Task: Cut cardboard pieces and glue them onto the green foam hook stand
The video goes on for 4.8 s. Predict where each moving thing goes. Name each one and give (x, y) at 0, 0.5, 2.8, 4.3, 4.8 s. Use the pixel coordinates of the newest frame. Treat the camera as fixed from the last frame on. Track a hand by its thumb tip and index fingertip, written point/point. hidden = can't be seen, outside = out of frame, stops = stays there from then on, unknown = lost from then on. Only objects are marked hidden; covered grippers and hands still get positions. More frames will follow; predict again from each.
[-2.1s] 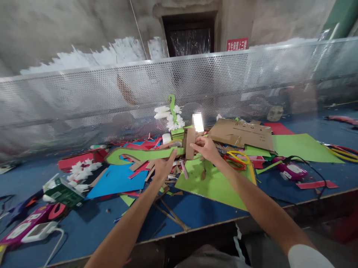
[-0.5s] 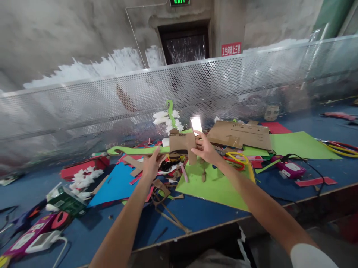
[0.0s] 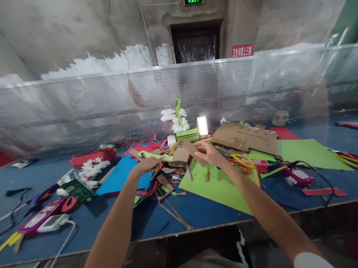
green foam hook with cardboard base: (166, 157) (154, 157) (156, 141) hidden (161, 156)
small cardboard strip: (195, 153) (187, 150) (202, 148) (197, 148) (199, 147)
left hand: (169, 156)/(160, 165) (181, 151)/(180, 152) (157, 142)/(141, 133) unknown
right hand: (194, 153)/(191, 146) (193, 149)/(192, 148) (201, 148)/(201, 141) (195, 146)/(198, 144) (197, 144)/(199, 144)

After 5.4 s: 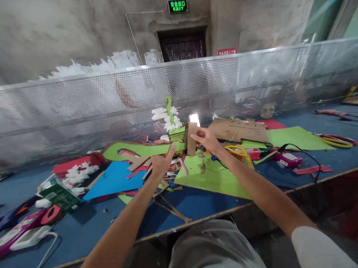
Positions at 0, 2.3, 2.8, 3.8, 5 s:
green foam hook with cardboard base: (152, 150) (152, 159) stops
small cardboard strip: (192, 138) (190, 142) (182, 147) (181, 148) (174, 142)
red-handled scissors: (234, 154) (234, 154) (234, 154) (226, 154) (199, 151)
right hand: (189, 136)/(192, 136) (190, 138)/(190, 138) (184, 145)/(184, 143) (220, 148)/(219, 144) (196, 151)/(193, 147)

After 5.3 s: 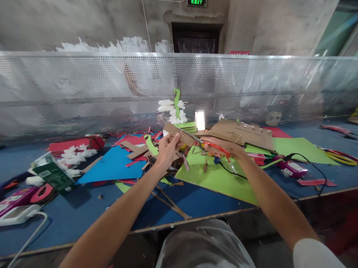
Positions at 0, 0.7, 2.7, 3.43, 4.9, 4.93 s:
small cardboard strip: (180, 135) (177, 135) (181, 136) (193, 150) (189, 150) (189, 150)
red-handled scissors: (212, 146) (206, 147) (202, 140) (224, 151) (235, 153) (235, 153)
left hand: (182, 133)/(178, 138) (180, 132)/(177, 136) (183, 134)/(182, 136) (195, 146)/(189, 151) (191, 147)/(183, 151) (191, 147)/(184, 151)
right hand: (200, 148)/(202, 149) (195, 148)/(199, 150) (199, 137)/(199, 143) (202, 138)/(203, 140) unknown

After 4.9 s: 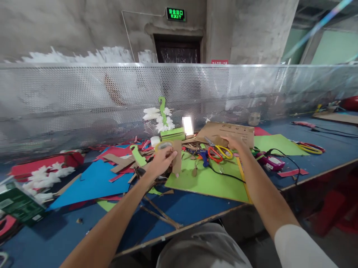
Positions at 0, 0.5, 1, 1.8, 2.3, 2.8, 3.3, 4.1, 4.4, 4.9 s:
small cardboard strip: (177, 156) (177, 157) (171, 149) (152, 151) (162, 155) (166, 149) (180, 154) (183, 157) (184, 156) (183, 161)
large printed cardboard sheet: hidden (223, 130) (197, 119) (182, 149) (197, 163) (199, 143) (203, 135) (204, 140) (206, 142) (208, 148)
left hand: (179, 153)/(172, 158) (180, 153)/(173, 158) (173, 145)/(171, 146) (155, 143)/(148, 148) (167, 149)/(164, 151) (168, 143)/(165, 144) (183, 152)/(181, 150) (186, 155)/(183, 147) (186, 153)/(183, 147) (187, 155)/(178, 152)

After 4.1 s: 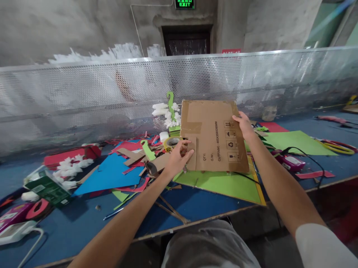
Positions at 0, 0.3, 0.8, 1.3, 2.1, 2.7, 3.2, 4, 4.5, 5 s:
green foam hook with cardboard base: (153, 158) (153, 158) (153, 158) (153, 158) (153, 158) (151, 149) (143, 147) (140, 149) stops
small cardboard strip: (191, 153) (191, 152) (190, 157) (194, 150) (181, 154) (188, 150) (181, 157) (173, 157) stops
large printed cardboard sheet: (213, 136) (216, 139) (220, 148) (220, 141) (188, 132) (201, 125) (195, 134) (189, 139) stops
left hand: (193, 151)/(191, 143) (194, 149)/(191, 143) (194, 151)/(186, 148) (195, 153)/(196, 148) (185, 150)/(186, 150) (175, 158)/(174, 154) (160, 165)/(162, 149) (174, 151)/(173, 158) (177, 151)/(180, 154) (177, 156)/(177, 153)
right hand: (231, 116)/(233, 112) (230, 118)/(232, 106) (192, 146)/(191, 150) (193, 143)/(192, 146) (176, 148)/(175, 150) (184, 142)/(184, 143) (176, 148)/(175, 151) (169, 149)/(168, 150) (173, 142)/(170, 145) (176, 171)/(169, 155)

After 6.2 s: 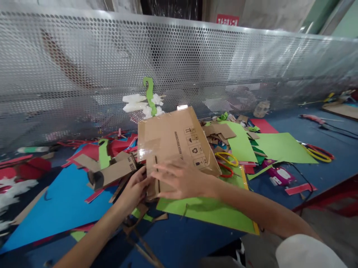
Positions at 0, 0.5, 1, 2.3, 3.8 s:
small cardboard strip: (152, 179) (134, 166) (144, 169) (152, 175) (152, 174)
large printed cardboard sheet: (175, 149) (163, 134) (168, 141) (167, 145) (166, 147)
pink pen: (168, 182) (168, 182) hidden (163, 154) (172, 189)
left hand: (159, 175)/(158, 165) (141, 162)/(141, 156) (151, 166)/(150, 159) (155, 169)/(150, 159) (155, 169)/(150, 158)
right hand: (159, 196)/(154, 173) (190, 166)/(190, 168) unknown

